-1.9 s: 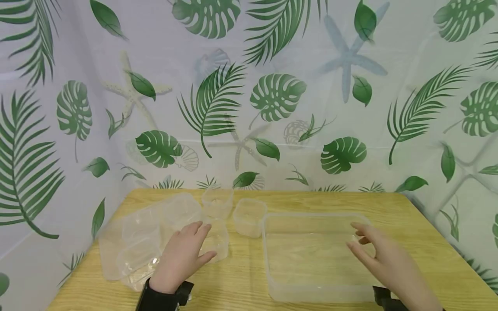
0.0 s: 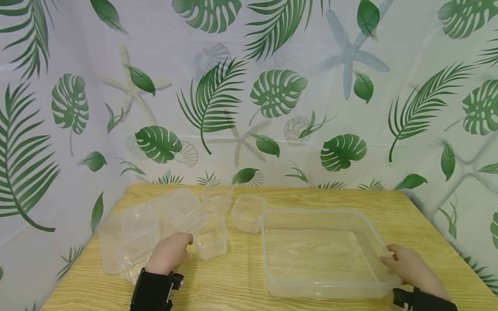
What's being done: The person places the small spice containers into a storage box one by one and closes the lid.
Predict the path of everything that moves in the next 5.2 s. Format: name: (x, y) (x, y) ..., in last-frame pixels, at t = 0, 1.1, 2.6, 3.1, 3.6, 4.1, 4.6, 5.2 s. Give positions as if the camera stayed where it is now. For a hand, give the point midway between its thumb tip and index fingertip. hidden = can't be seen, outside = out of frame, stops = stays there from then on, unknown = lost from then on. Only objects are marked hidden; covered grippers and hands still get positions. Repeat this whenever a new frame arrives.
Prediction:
small clear plastic container: (211, 238) (215, 236) (231, 220) (270, 222) (284, 239) (287, 250) stops
left hand: (202, 240) (216, 240) (232, 230) (267, 237) (281, 246) (281, 254) (283, 258) (287, 259)

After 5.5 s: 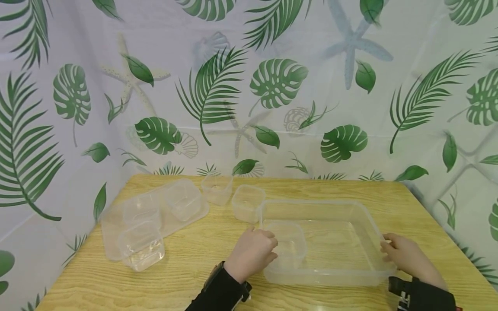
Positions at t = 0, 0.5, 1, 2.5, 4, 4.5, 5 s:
small clear plastic container: (286, 244) (287, 245) (300, 248) (352, 252) (366, 254) stops
left hand: (281, 246) (284, 252) (297, 262) (354, 266) (367, 277) (366, 277) (334, 249)

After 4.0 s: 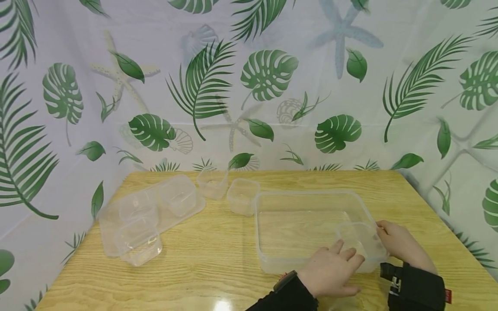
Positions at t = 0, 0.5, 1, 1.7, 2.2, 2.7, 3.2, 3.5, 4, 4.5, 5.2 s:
small clear plastic container: (244, 197) (244, 197) (244, 197) (244, 197) (244, 197) (244, 197) (235, 200) (232, 204) (229, 206) (223, 199) (247, 189)
left hand: (360, 266) (359, 265) (326, 239) (256, 203) (251, 198) (250, 201) (245, 205) (240, 207) (236, 210) (230, 202) (252, 201)

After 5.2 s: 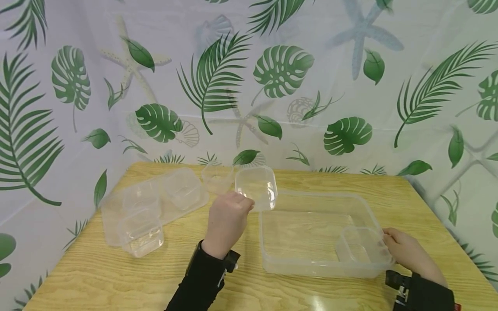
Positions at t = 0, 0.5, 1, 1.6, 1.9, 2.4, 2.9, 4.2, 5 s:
small clear plastic container: (256, 188) (277, 202) (288, 215) (291, 229) (291, 232) (289, 234) (289, 233) (293, 226) (301, 215)
left hand: (260, 200) (277, 214) (285, 223) (280, 232) (280, 235) (285, 239) (286, 236) (287, 220) (298, 211)

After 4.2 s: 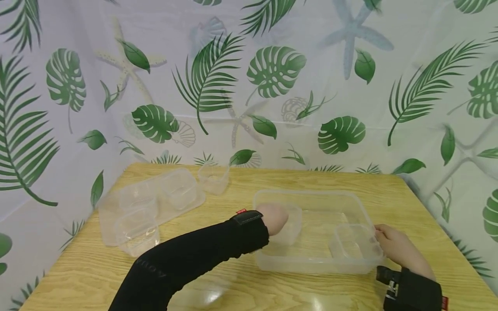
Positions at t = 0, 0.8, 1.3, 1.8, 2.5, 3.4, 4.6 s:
small clear plastic container: (286, 224) (295, 213) (308, 213) (320, 213) (339, 209) stops
left hand: (281, 218) (292, 209) (303, 208) (313, 209) (327, 215) (338, 226) (268, 187)

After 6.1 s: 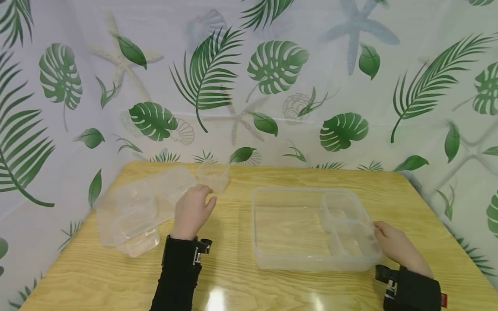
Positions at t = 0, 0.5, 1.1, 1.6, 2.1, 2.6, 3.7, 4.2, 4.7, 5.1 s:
small clear plastic container: (137, 232) (137, 232) (137, 232) (135, 231) (143, 222) (152, 210) (238, 194) (269, 210) (277, 228) (283, 234)
left hand: (224, 192) (177, 191) (183, 199) (179, 203) (186, 198) (193, 198) (264, 207) (290, 229) (299, 241) (307, 246)

